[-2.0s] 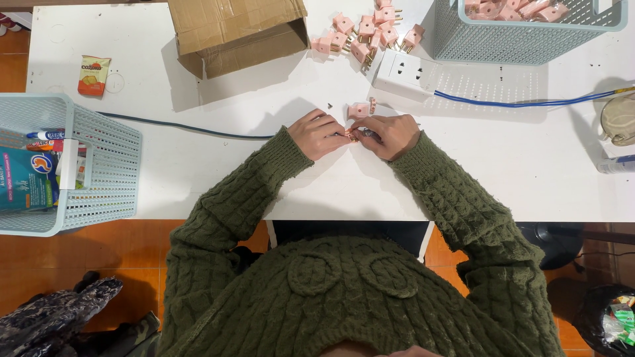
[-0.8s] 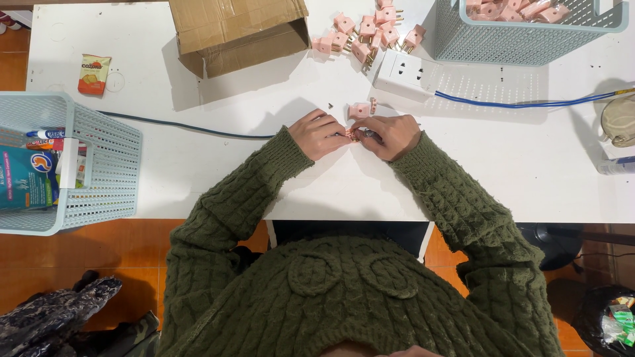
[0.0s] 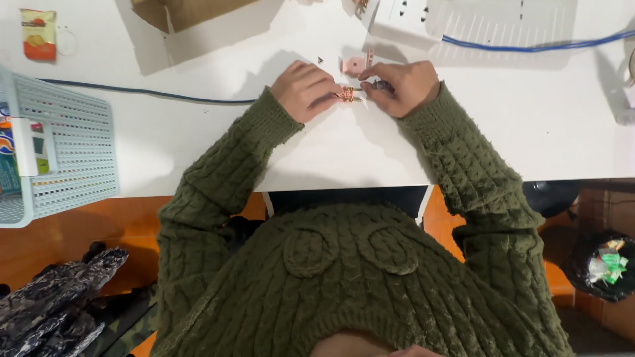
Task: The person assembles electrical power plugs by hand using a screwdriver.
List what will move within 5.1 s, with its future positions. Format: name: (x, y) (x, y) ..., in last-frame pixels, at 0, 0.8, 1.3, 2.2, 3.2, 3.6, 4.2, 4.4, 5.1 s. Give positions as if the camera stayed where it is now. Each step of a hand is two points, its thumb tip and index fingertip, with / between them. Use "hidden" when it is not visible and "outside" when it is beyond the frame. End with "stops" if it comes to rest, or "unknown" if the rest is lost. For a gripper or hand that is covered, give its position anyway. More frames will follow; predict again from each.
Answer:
clear-handled screwdriver: (380, 86) (400, 52) (388, 46) (361, 38) stops
open pink plug base: (345, 94) (339, 99) (337, 96) (333, 92) (331, 91) stops
brass plug pin: (356, 88) (349, 92) (349, 91) (343, 88) hidden hidden hidden (342, 86) (341, 78)
brass plug pin: (355, 99) (349, 104) (348, 103) (341, 98) hidden hidden hidden (342, 97) hidden
left hand: (339, 97)/(340, 91) (337, 107)/(339, 89) (336, 107)/(338, 86) (337, 104)/(335, 86) (335, 102)/(334, 86) (334, 102)/(332, 86) (333, 102)/(333, 85) (332, 100)/(332, 82) (332, 95)/(332, 76)
right hand: (362, 82)/(361, 77) (392, 61)/(393, 44) (394, 51)/(394, 43) (340, 74)/(345, 67) (342, 89)/(343, 81) (341, 91)/(344, 82) (344, 92)/(348, 85) (348, 89)/(353, 82) (340, 99)/(344, 89)

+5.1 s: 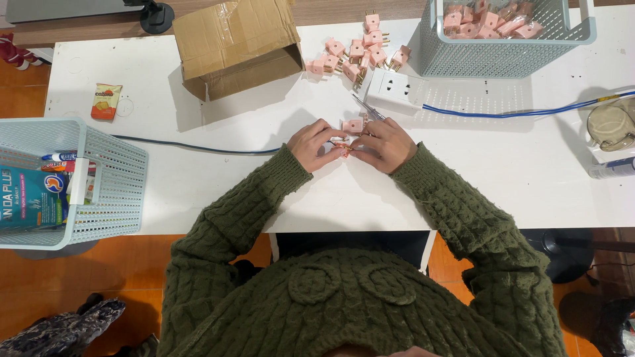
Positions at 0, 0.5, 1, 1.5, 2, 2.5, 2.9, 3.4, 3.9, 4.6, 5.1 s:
left hand: (344, 150)/(345, 135) (344, 150)/(344, 135) (344, 151)/(343, 136) (346, 154)/(346, 140) (346, 157)/(345, 145) (345, 156)/(345, 145) (345, 157)/(344, 146) (345, 157)/(344, 147) (346, 157)/(345, 139) (346, 153)/(344, 150) (346, 153)/(342, 149)
right hand: (351, 153)/(355, 145) (363, 140)/(366, 135) (362, 136)/(364, 129) (352, 147)/(352, 134) (349, 151)/(350, 141) (348, 151)/(351, 141) (348, 151)/(350, 140) (349, 150)/(350, 141) (350, 150)/(354, 140) (354, 148)/(357, 140) (359, 143)/(360, 135)

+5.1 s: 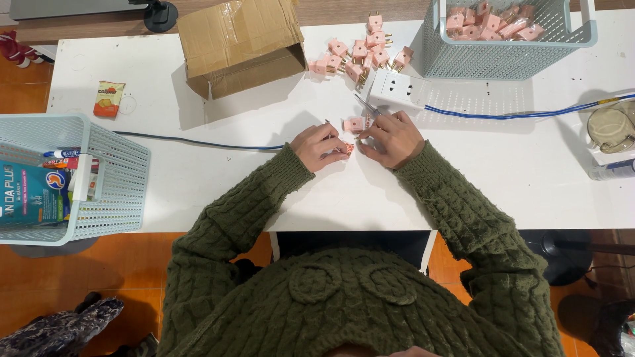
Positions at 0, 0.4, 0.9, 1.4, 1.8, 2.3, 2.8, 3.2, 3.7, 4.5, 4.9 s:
left hand: (348, 154)/(344, 150) (347, 150)/(342, 147) (347, 148)/(342, 146) (346, 148)/(343, 146) (344, 148)/(340, 145) (340, 143)/(338, 139) (340, 141)/(337, 144) (341, 138)/(335, 147) (336, 138)/(332, 140) (316, 124)/(327, 119) (312, 128)/(324, 127)
right hand: (361, 144)/(362, 135) (351, 155)/(353, 140) (348, 152)/(350, 145) (349, 152)/(350, 146) (354, 149)/(355, 142) (356, 149)/(355, 142) (356, 150)/(355, 143) (356, 149)/(355, 144) (356, 150)/(355, 144) (356, 142)/(356, 136) (359, 137)/(361, 136)

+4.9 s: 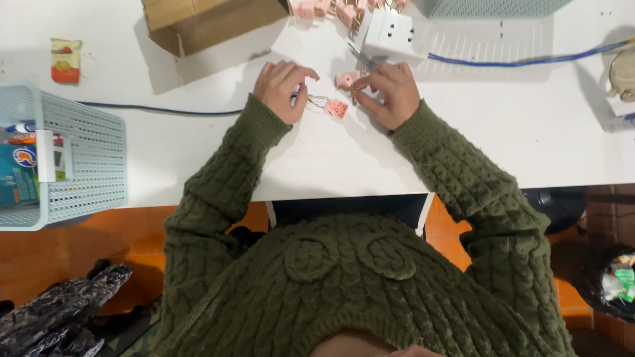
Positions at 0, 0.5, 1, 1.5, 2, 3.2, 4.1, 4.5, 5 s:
dark blue power cable: (167, 110) (182, 110) (180, 110) (178, 111) (179, 111) (181, 109) (184, 111) (175, 115) (176, 115)
brass plug pin: (353, 98) (343, 96) (343, 87) (354, 88) (354, 88) (341, 86) (344, 96) (343, 106) (344, 107)
left hand: (300, 82)/(314, 80) (339, 98)/(343, 91) (335, 92)/(337, 88) (335, 115)/(336, 111) (340, 114)/(340, 110) (337, 89)/(338, 82) (339, 95)/(344, 80) (336, 119)/(341, 91) (339, 119)/(340, 104)
right hand: (354, 90)/(356, 90) (343, 99)/(343, 94) (349, 91)/(346, 89) (358, 89)/(360, 84) (356, 91)/(361, 86) (346, 87)/(352, 83) (344, 95)/(344, 91) (345, 107)/(346, 104) (348, 109)/(345, 104)

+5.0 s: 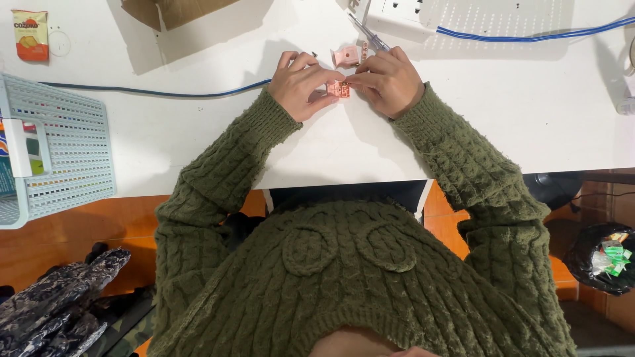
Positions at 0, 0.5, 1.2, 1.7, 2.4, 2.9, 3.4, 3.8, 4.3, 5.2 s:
dark blue power cable: (162, 93) (167, 91) (169, 90) (166, 89) (166, 89) (166, 89) (166, 88) (163, 89) (169, 86) (158, 70)
brass plug pin: (344, 82) (344, 79) (348, 80) (348, 85) (349, 87) (350, 87) (351, 87) (353, 72) stops
brass plug pin: (352, 72) (352, 72) (352, 72) (352, 72) (352, 72) (352, 72) (349, 73) (349, 69) (355, 53) (356, 36)
left hand: (340, 96)/(340, 80) (341, 94)/(343, 77) (340, 92)/(343, 81) (334, 95)/(339, 85) (335, 96)/(340, 86) (336, 98)/(341, 85) (336, 99)/(342, 83) (340, 101)/(344, 77) (355, 72)/(350, 56) (350, 56)/(351, 45)
right hand: (349, 84)/(346, 79) (354, 80)/(359, 78) (355, 81)/(357, 75) (358, 80)/(361, 68) (355, 78)/(354, 60) (354, 71)/(355, 53) (351, 74)/(356, 67) (351, 67)/(354, 60) (354, 52)/(358, 47) (361, 19)/(362, 15)

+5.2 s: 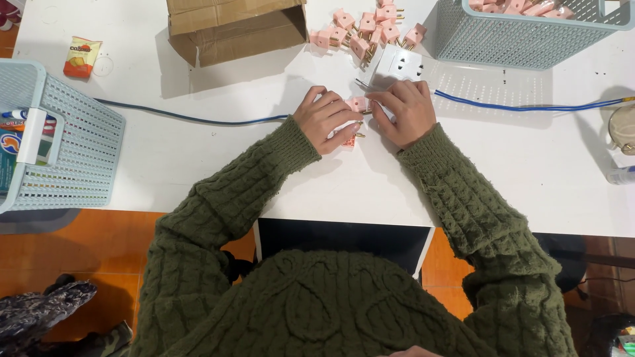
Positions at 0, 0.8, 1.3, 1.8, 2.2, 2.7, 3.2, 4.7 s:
left hand: (359, 128)/(360, 120) (358, 131)/(363, 120) (359, 135)/(360, 125) (347, 120)/(359, 115) (355, 128)/(360, 124) (360, 127)/(356, 127) (361, 132)/(357, 128) (358, 108)/(359, 97)
right hand: (370, 102)/(371, 99) (369, 114)/(370, 103) (369, 115)/(370, 105) (382, 104)/(380, 101) (365, 118)/(367, 113) (369, 115)/(373, 112) (366, 114)/(373, 113) (366, 105)/(364, 104)

